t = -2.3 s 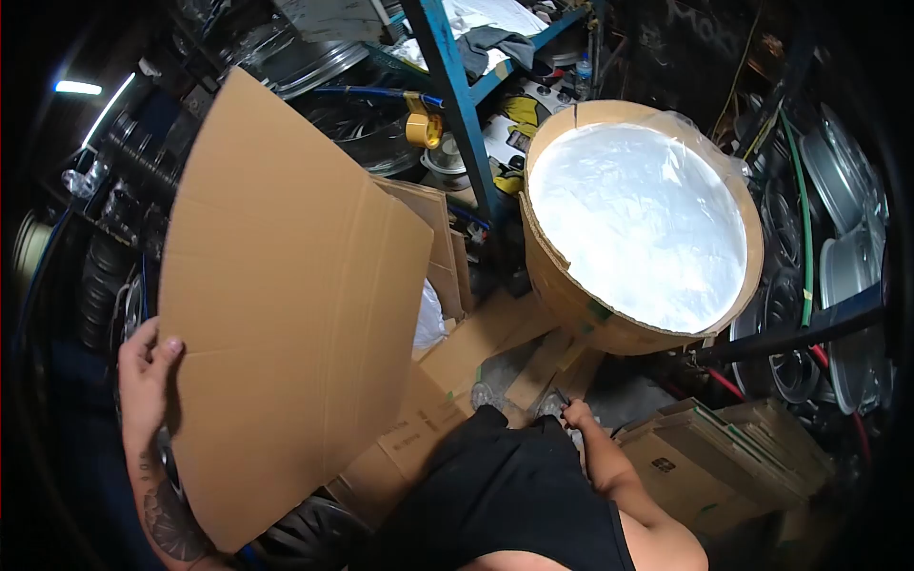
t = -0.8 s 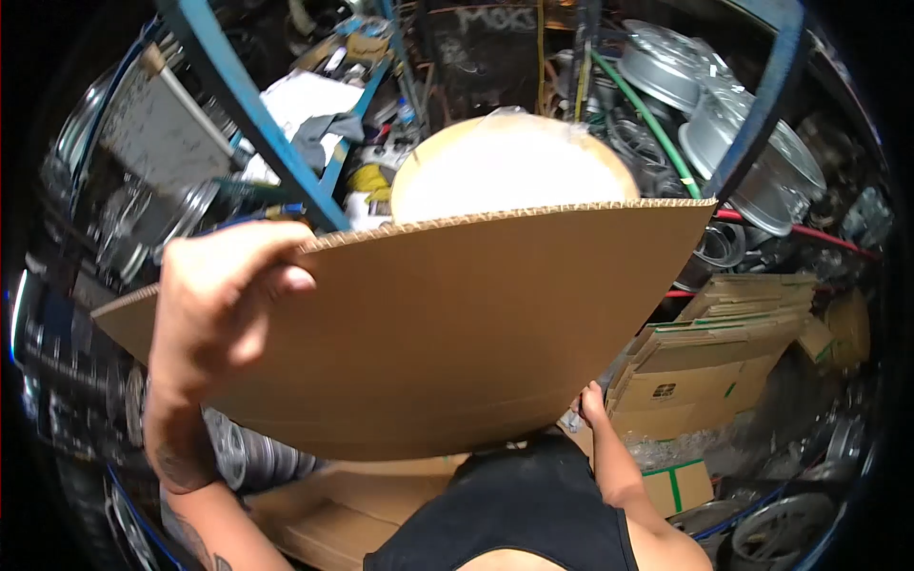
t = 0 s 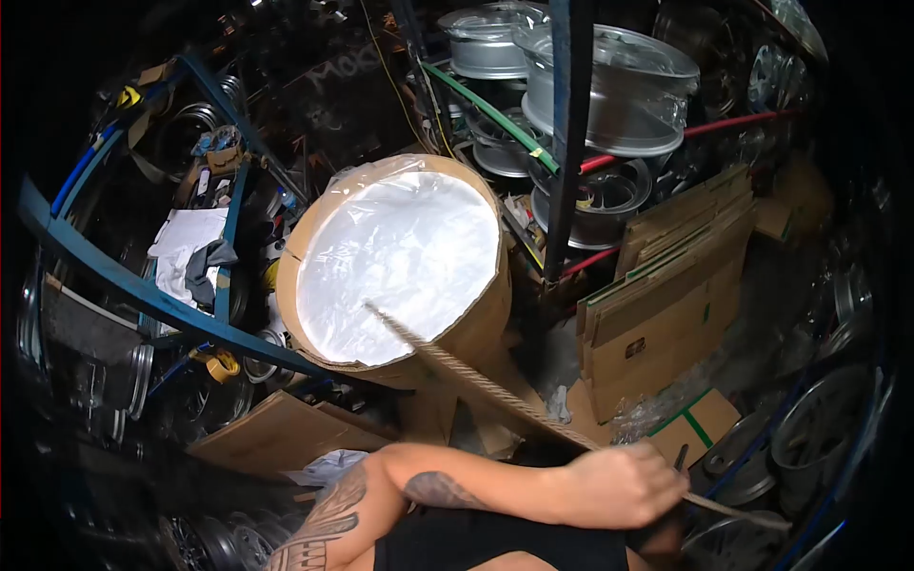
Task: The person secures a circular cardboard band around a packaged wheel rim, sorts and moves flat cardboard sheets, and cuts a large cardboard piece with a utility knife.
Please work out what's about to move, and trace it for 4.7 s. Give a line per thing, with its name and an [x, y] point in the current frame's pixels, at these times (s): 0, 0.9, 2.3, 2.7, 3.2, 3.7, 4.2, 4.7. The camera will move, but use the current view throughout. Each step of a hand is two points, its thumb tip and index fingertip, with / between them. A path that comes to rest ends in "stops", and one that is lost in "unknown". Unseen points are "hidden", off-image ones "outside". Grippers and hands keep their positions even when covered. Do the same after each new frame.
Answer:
large flat cardboard sheet: [521, 421] [590, 359] [397, 392] [411, 384] [402, 360] [406, 350] [400, 318] [416, 316]
utility knife: [681, 457] hidden [424, 565] [431, 543] [408, 517] [417, 512] [521, 495] [541, 483]
left hand: [650, 499]/[677, 477] [593, 565]/[605, 551] [263, 342]/[278, 312] [275, 344]/[279, 314] [272, 300]/[270, 290] [251, 280]/[246, 269] [297, 228]/[293, 230] [320, 207]/[320, 212]
right hand: [648, 482]/[651, 475] [599, 525]/[602, 519] [414, 541]/[420, 537] [420, 526]/[427, 520] [390, 510]/[405, 496] [403, 517]/[414, 492] [498, 495]/[511, 481] [523, 480]/[530, 479]

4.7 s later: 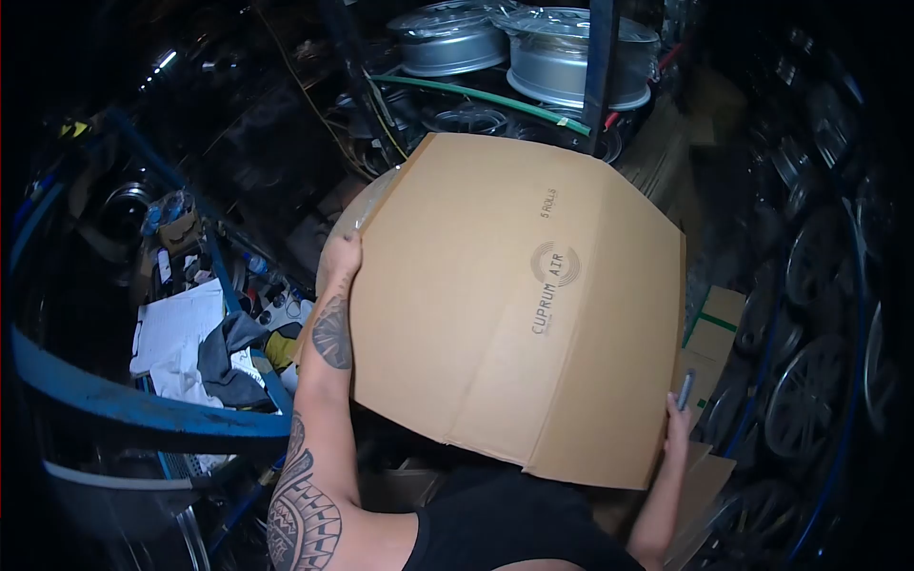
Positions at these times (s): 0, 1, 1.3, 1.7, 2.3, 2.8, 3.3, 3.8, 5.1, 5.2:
large flat cardboard sheet: [528, 300] [501, 293] [502, 297] [506, 294] [517, 291] [522, 287] [511, 292] hidden [506, 280] [505, 280]
utility knife: [684, 391] [696, 364] [626, 336] [516, 301] [602, 269] [706, 316] [657, 332] [701, 281] [608, 173] [608, 174]
left hand: [355, 232]/[348, 241] [343, 224]/[335, 217] [343, 223]/[335, 220] [346, 218]/[336, 223] [562, 256]/[549, 223] stops
right hand: [671, 397]/[671, 396] [680, 376]/[686, 377] [636, 360]/[637, 328] [536, 318]/[534, 299] [589, 280]/[584, 278] [695, 317]/[686, 322] [651, 327]/[634, 330] [688, 301]/[704, 286] [614, 177]/[616, 176] [616, 182]/[616, 182]

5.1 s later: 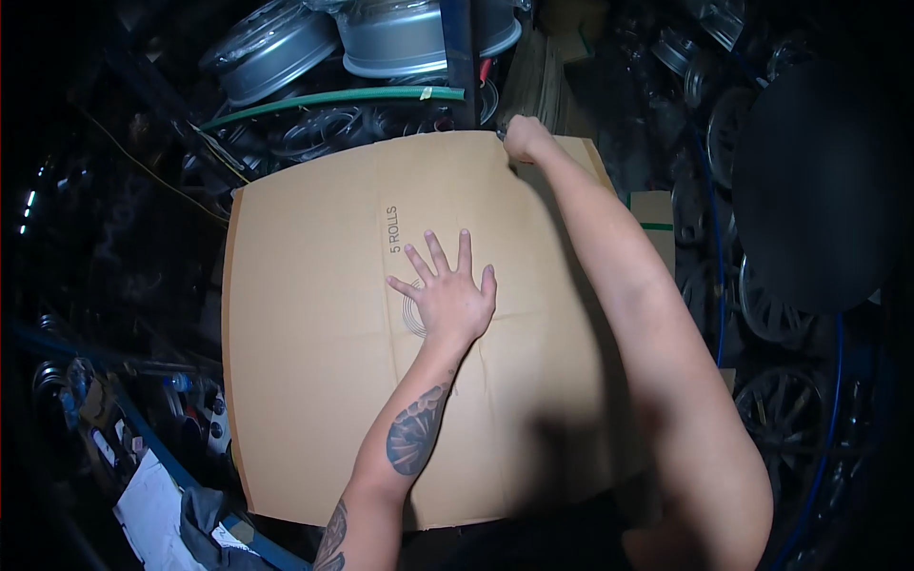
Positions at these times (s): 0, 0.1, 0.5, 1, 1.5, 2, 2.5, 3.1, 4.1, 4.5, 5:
large flat cardboard sheet: [433, 328] [432, 328] [438, 337] [453, 343] [462, 345] [465, 330] [524, 303] [502, 291] [485, 309] [491, 307] [493, 316]
utility knife: [503, 136] [504, 138] [534, 209] [564, 323] [587, 512] [668, 325] [730, 280] [560, 134] [543, 139] [577, 201] [613, 289]
left hand: [485, 272]/[458, 233] [485, 272]/[459, 233] [485, 271]/[459, 234] [485, 270]/[461, 236] [487, 269]/[461, 235] [491, 268]/[459, 233] [532, 130]/[519, 112] [512, 119]/[504, 124] [508, 130]/[508, 129] [510, 125]/[509, 122] [512, 119]/[505, 117]
right hand: [513, 138]/[513, 135] [518, 145]/[517, 144] [551, 221]/[542, 215] [577, 344]/[576, 328] [594, 547]/[599, 519] [669, 342]/[679, 327] [728, 299]/[739, 281] [572, 150]/[569, 132] [560, 149]/[555, 151] [586, 206]/[580, 200] [626, 301]/[620, 294]

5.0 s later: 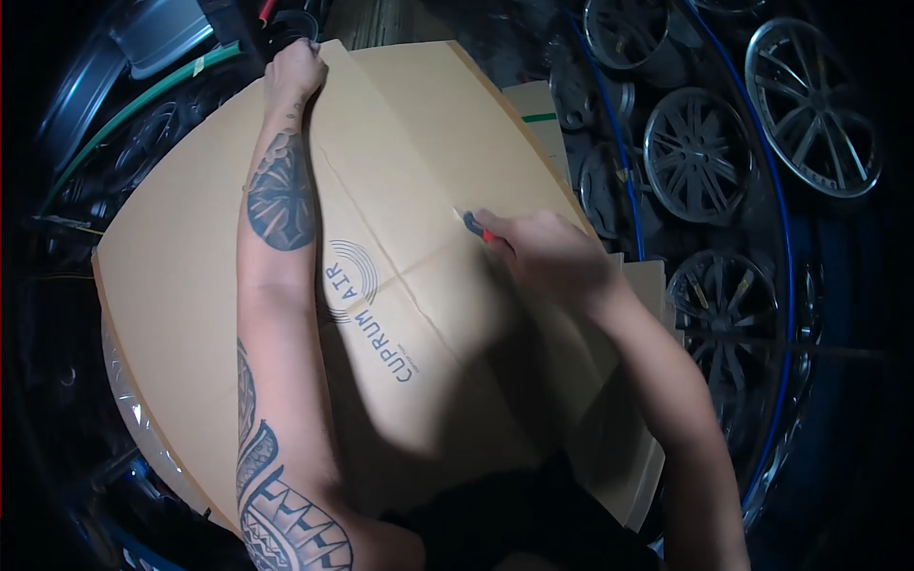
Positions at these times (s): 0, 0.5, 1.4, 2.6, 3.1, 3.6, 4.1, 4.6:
large flat cardboard sheet: [357, 285] [327, 294] [283, 362] [214, 374] [213, 360] [195, 340] [215, 337] [213, 321]
utility knife: [481, 230] [479, 231] [475, 232] [214, 98] [242, 94] [205, 116] [231, 145] [157, 126]
left hand: [314, 48]/[309, 48] [315, 46]/[309, 45] [137, 412]/[131, 421] [262, 526]/[252, 525] [247, 515]/[241, 535] [215, 511]/[231, 535] [221, 512]/[236, 535] [127, 376]/[110, 390]
right hand: [503, 243]/[494, 233] [621, 475]/[617, 457] [456, 259]/[447, 242] [232, 98]/[219, 84] [243, 99]/[247, 87] [210, 123]/[213, 107] [229, 156]/[228, 156] [171, 126]/[157, 115]

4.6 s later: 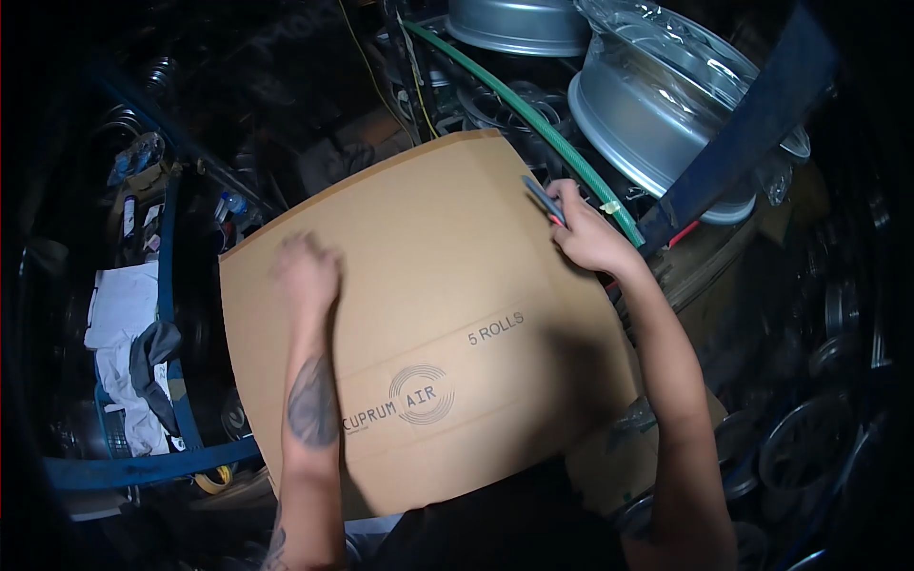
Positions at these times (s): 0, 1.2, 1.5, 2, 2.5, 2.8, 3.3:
large flat cardboard sheet: [411, 328] [416, 314] [414, 320] [423, 315] [433, 315] [420, 320] [404, 314]
utility knife: [546, 201] [467, 142] [475, 158] [529, 248] [616, 476] [644, 391] [468, 136]
left hand: [324, 254]/[302, 234] [415, 149]/[402, 153] [416, 149]/[402, 153] [418, 146]/[403, 151] [417, 148]/[402, 151] [413, 148]/[395, 149] [419, 144]/[409, 149]
right hand: [551, 221]/[555, 191] [481, 143]/[479, 144] [493, 167]/[490, 167] [542, 262]/[540, 246] [638, 504]/[623, 472] [652, 433]/[646, 378] [479, 147]/[482, 135]

